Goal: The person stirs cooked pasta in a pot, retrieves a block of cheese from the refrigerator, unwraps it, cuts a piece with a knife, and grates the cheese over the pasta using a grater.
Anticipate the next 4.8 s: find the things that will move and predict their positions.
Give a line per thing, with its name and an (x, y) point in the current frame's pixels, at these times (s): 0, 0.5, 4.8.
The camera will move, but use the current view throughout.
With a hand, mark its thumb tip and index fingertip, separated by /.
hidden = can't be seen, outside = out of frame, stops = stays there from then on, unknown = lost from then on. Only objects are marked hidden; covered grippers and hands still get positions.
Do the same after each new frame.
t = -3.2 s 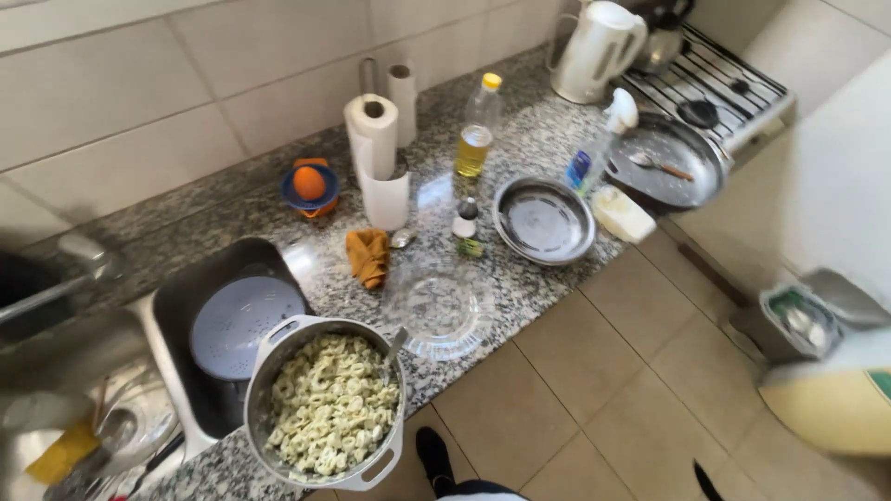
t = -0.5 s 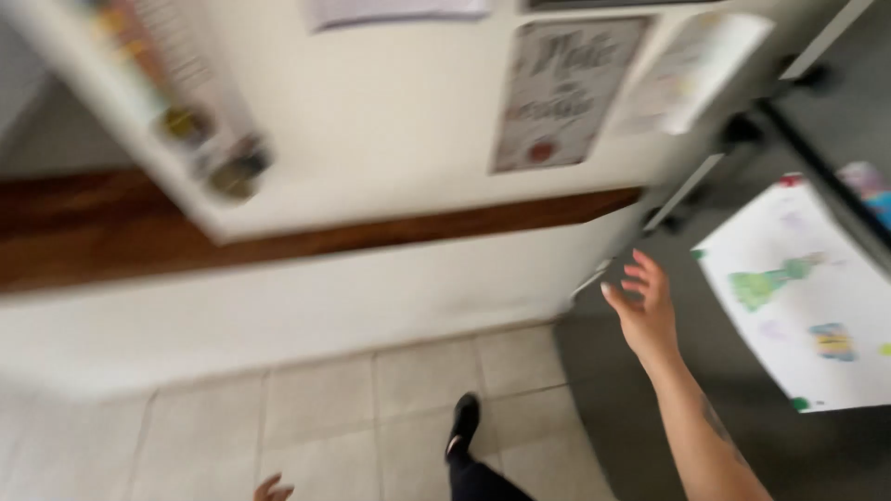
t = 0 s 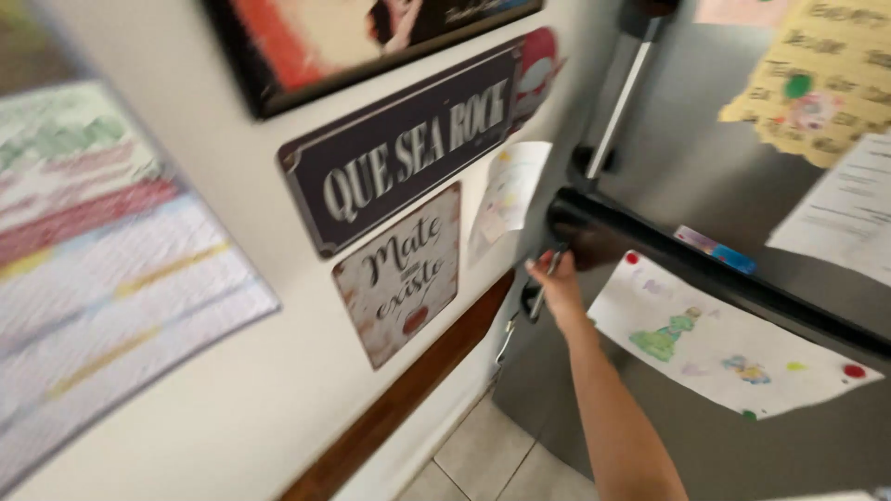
gray refrigerator door: (696, 376) outside outside
right hand: (530, 263)/(550, 259) outside outside

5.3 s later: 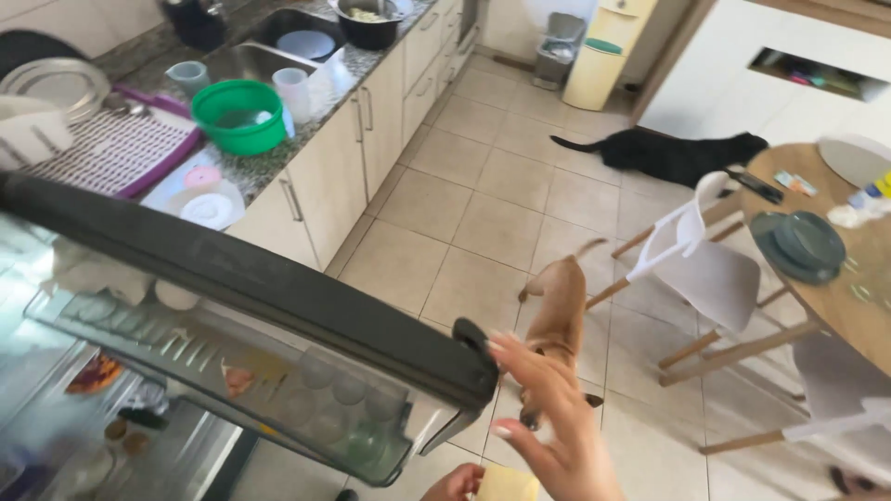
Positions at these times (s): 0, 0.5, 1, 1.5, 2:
gray refrigerator door: (265, 327) (143, 440) (143, 440) (143, 440) hidden
block of cheese: (507, 486) (460, 406) (447, 180) (466, 34) (430, 19)
clear cling wrap: hidden (459, 411) (446, 182) (464, 36) (430, 17)
left hand: (487, 490)/(501, 470) (475, 427)/(455, 404) (447, 195)/(439, 192) (465, 35)/(452, 38) outside
right hand: (494, 412)/(500, 347) (487, 380)/(430, 398) (464, 164)/(438, 161) (483, 31)/(462, 36) (443, 5)/(426, 18)

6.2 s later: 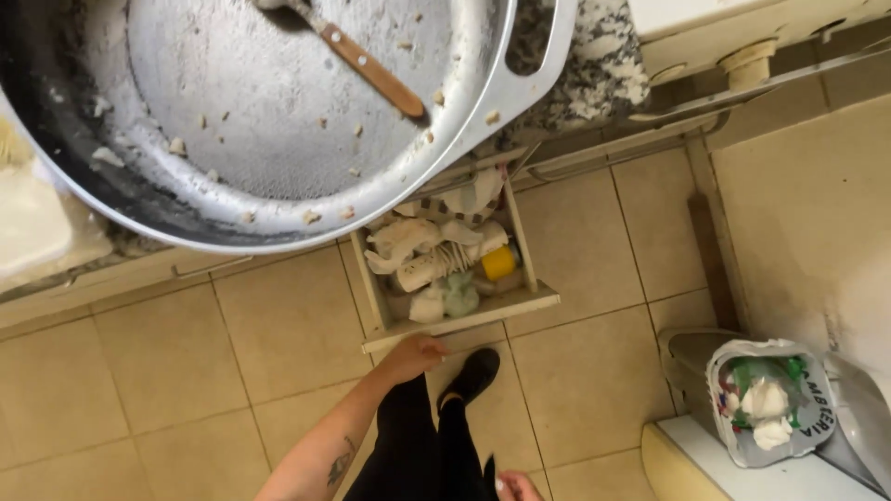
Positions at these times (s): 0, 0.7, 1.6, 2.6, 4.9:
green plastic bag: (461, 294) (469, 305) (397, 293) (543, 433) hidden
translucent white plastic bag: (426, 306) hidden (542, 338) (455, 310) outside
left hand: (441, 358)/(448, 354) (450, 312)/(462, 300) (321, 276)/(321, 272) (459, 325)/(442, 297) outside
right hand: (498, 483)/(500, 474) (502, 460)/(498, 450) (551, 350)/(569, 346) (578, 452)/(570, 442) outside

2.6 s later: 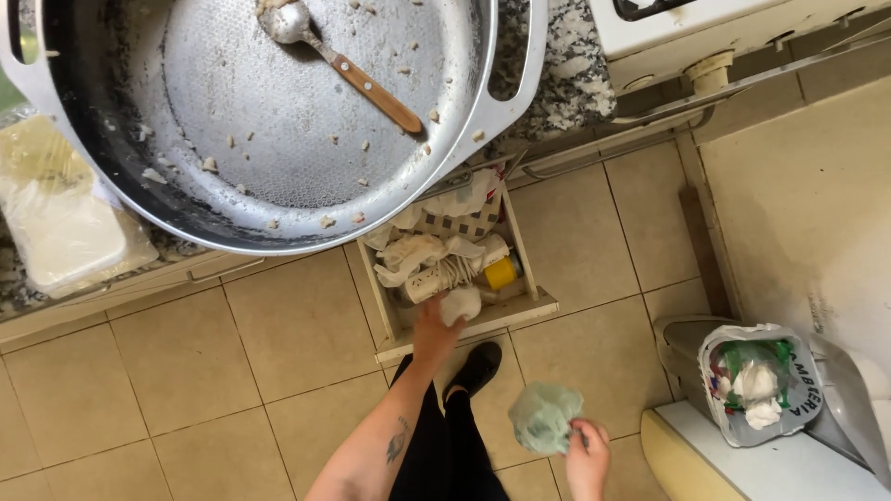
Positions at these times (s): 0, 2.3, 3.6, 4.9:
translucent white plastic bag: (459, 305) outside hidden outside
left hand: (464, 317)/(447, 292) outside outside unknown
right hand: (578, 434)/(570, 425) outside outside unknown

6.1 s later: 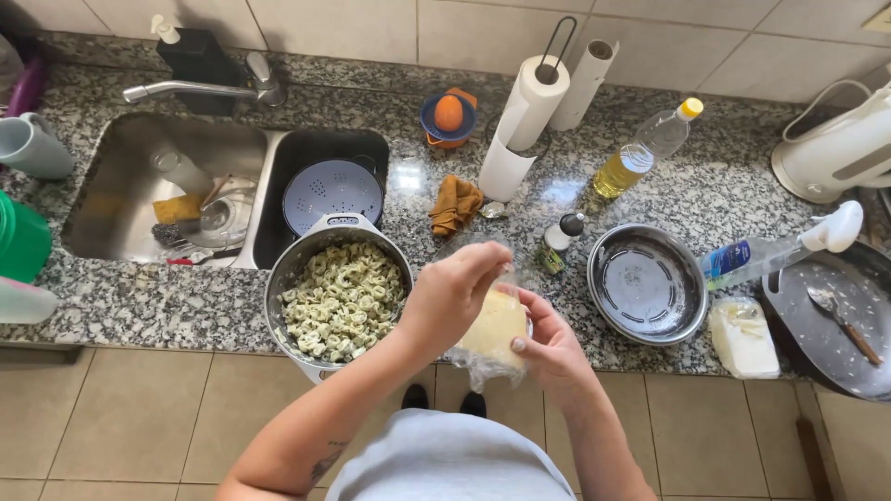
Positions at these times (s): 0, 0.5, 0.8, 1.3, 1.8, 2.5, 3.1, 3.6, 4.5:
block of cheese: (494, 330) (521, 333) (529, 336) (558, 306) (538, 294) (511, 325) (515, 325) (521, 304) (585, 346)
translucent white plastic bag: (487, 355) (483, 295) (489, 293) (538, 318) (499, 304) (508, 346) (511, 350) (518, 330) (549, 326)
left hand: (501, 263)/(509, 263) (490, 240)/(467, 227) (477, 265)/(484, 279) (524, 346)/(513, 339) (470, 315)/(474, 310) (509, 326)/(515, 304) (519, 312)/(518, 299) (533, 347)/(509, 303) (561, 330)/(561, 310)
right hand: (503, 342)/(503, 287) (556, 308)/(530, 291) (533, 339)/(538, 289) (579, 286)/(550, 275) (564, 270)/(527, 276) (530, 346)/(524, 308) (553, 337)/(526, 312) (566, 301)/(506, 297) (587, 369)/(597, 359)

